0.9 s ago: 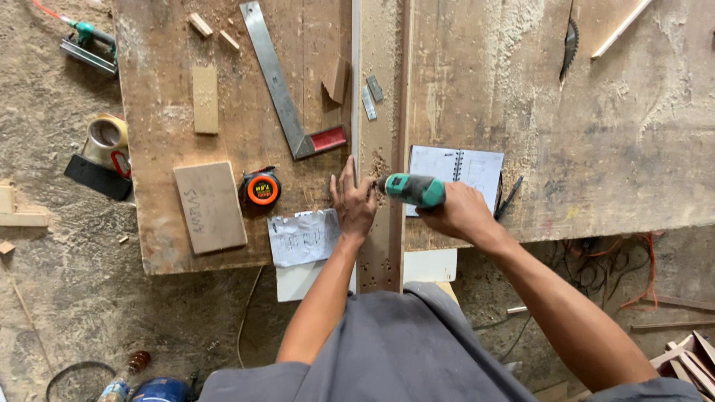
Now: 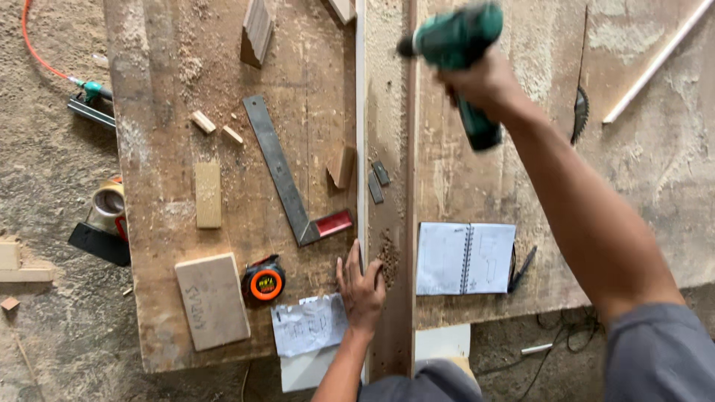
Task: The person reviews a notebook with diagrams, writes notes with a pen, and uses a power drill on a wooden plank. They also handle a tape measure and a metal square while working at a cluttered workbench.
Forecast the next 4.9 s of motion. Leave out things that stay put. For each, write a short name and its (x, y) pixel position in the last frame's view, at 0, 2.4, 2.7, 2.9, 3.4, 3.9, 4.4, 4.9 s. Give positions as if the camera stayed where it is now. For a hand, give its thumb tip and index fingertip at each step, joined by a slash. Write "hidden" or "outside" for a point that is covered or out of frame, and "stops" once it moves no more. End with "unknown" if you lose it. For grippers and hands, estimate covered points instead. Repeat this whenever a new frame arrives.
green cordless drill: (460, 50) outside outside (405, 4) (253, 194) (272, 192) stops
left hand: (377, 270)/(382, 266) (380, 271)/(383, 264) (381, 278)/(382, 271) (380, 279)/(381, 272) (381, 277)/(379, 267) (389, 282)/(387, 270) (398, 322)/(388, 296) (381, 337)/(369, 308)
right hand: (436, 80)/(441, 65) outside outside (383, 38)/(400, 34) (284, 202)/(262, 170) (476, 284)/(485, 276) (510, 286)/(512, 289) (504, 291)/(514, 291)

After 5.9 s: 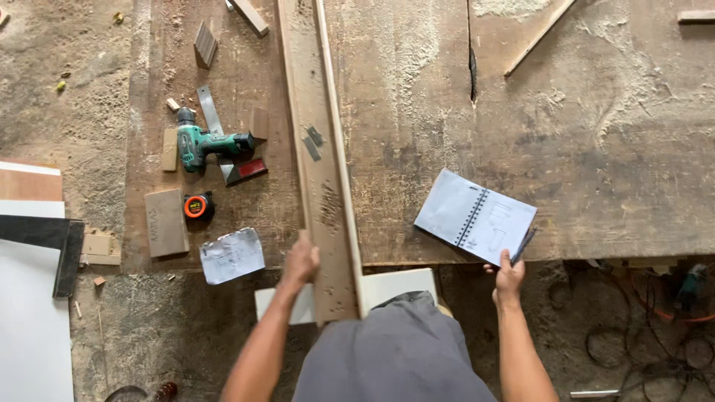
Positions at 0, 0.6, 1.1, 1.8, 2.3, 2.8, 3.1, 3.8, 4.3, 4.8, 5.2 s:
spiral notebook: (474, 218) (495, 198) (495, 200) (500, 197) (435, 194) (257, 165) (255, 195) stops
black pen: (523, 246) (544, 227) (545, 230) (550, 230) (487, 226) (324, 181) (308, 198) (292, 209) (310, 201) (291, 206) (269, 200)
torn paper sheet with sketch: (231, 256) (231, 256) (231, 256) (223, 182) (246, 193) (259, 236) (241, 244) (250, 245) stops
long wooden plank with white crosspiece: (320, 162) (343, 163) (340, 161) (333, 167) stops
left hand: (313, 251)/(306, 237) (336, 235)/(330, 223) (334, 242)/(326, 227) (285, 195)/(263, 179) (225, 201)/(227, 194) (244, 234)/(245, 217) (242, 248)/(220, 235) (254, 254)/(244, 239) (254, 255)/(242, 240) (253, 261)/(237, 242) (244, 245)/(236, 235)
right hand: (504, 247)/(503, 249) (527, 231)/(526, 236) (526, 233)/(525, 240) (529, 236)/(529, 241) (466, 231)/(465, 237) (304, 193)/(310, 186) (294, 208)/(297, 204) (280, 224)/(288, 220) (296, 216)/(301, 212) (277, 222)/(283, 223) (270, 236)/(270, 217)

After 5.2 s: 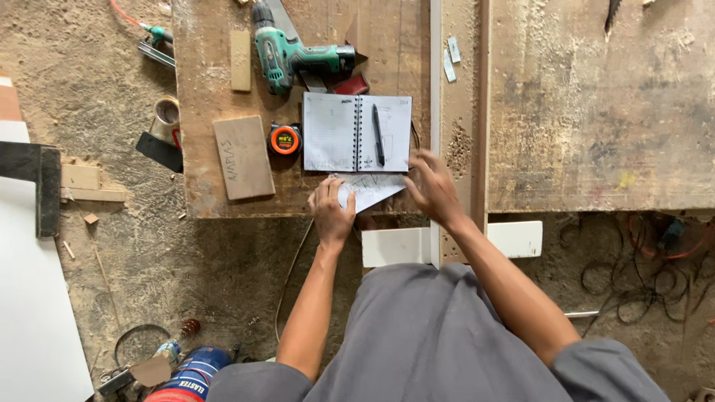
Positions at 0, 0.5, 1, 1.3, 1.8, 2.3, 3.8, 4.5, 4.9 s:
black pen: (378, 135) (378, 135) (378, 135) (378, 135) (378, 135) (378, 135) (354, 129) (354, 138) (354, 138)
long wooden plank with white crosspiece: (459, 128) (459, 128) (457, 114) (455, 114) (462, 105) (462, 135) stops
left hand: (353, 190)/(344, 178) (401, 102)/(393, 93) (446, 157)/(433, 127) (444, 161)/(434, 130) (445, 153)/(435, 124) (451, 163)/(441, 134) (360, 142)/(353, 141) (426, 229)/(418, 228) (411, 261)/(397, 263)
right hand: (405, 182)/(408, 161) (481, 234)/(499, 221) (473, 218)/(482, 208) (475, 221)/(485, 209) (476, 207)/(488, 200) (481, 208)/(489, 195) (467, 149)/(471, 136) (492, 185)/(501, 177) (492, 192)/(496, 182)

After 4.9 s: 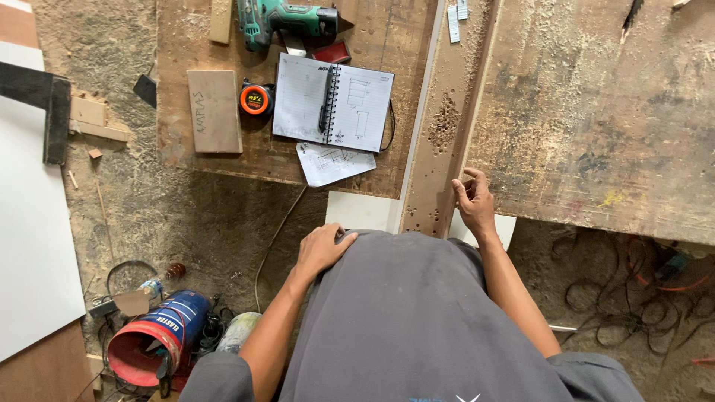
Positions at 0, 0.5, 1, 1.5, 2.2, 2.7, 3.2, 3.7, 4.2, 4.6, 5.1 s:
left hand: (356, 237)/(345, 237) (342, 244)/(337, 256) (335, 221)/(325, 220) (344, 194)/(333, 196) (340, 191)/(333, 194) (341, 190)/(332, 191) (340, 191)/(333, 195) (338, 192)/(332, 194) (339, 191)/(332, 194) (338, 191)/(329, 201) (303, 145)/(291, 134)

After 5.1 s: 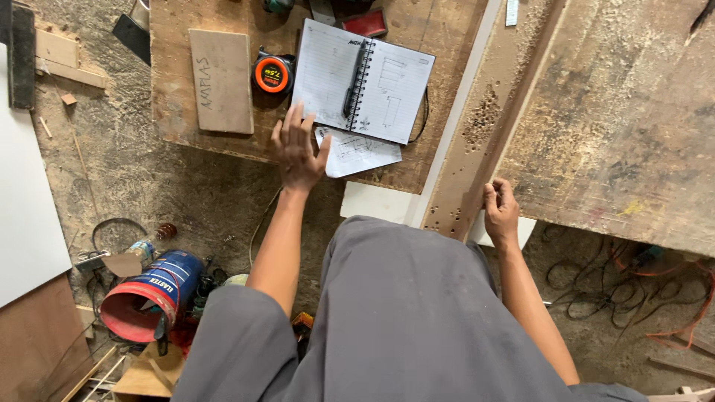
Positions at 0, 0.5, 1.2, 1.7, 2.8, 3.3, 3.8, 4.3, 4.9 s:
left hand: (326, 135)/(313, 121) (329, 130)/(315, 106) (326, 129)/(311, 106) (326, 128)/(310, 105) (326, 127)/(322, 97) (338, 150)/(331, 135) (329, 147)/(326, 130) (309, 104)/(288, 95) (308, 113)/(289, 100)
right hand: (490, 185)/(488, 184) (491, 185)/(489, 185) (489, 184)/(487, 185) (479, 163)/(490, 148) (370, 167)/(379, 119) (371, 166)/(379, 117) (378, 152)/(393, 110) (405, 123)/(420, 111) (367, 93)/(348, 73)

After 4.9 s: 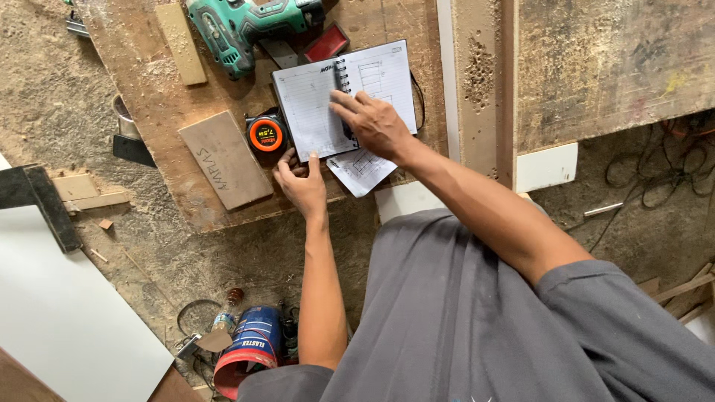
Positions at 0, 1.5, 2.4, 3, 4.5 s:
spiral notebook: (344, 100) (345, 103) (355, 110) (346, 107) (321, 189)
black pen: (341, 103) (427, 118) (432, 118) (430, 122) (413, 204)
torn paper sheet with sketch: (361, 171) (385, 175) (379, 195) stops
left hand: (315, 158)/(293, 154) (356, 180)/(335, 177) (325, 176)/(308, 172) (328, 178)/(321, 166) (337, 231)/(334, 223)
right hand: (360, 114)/(334, 105) (407, 140)/(416, 135) (418, 138)/(422, 142) (416, 145)/(416, 143) (404, 228)/(399, 216)

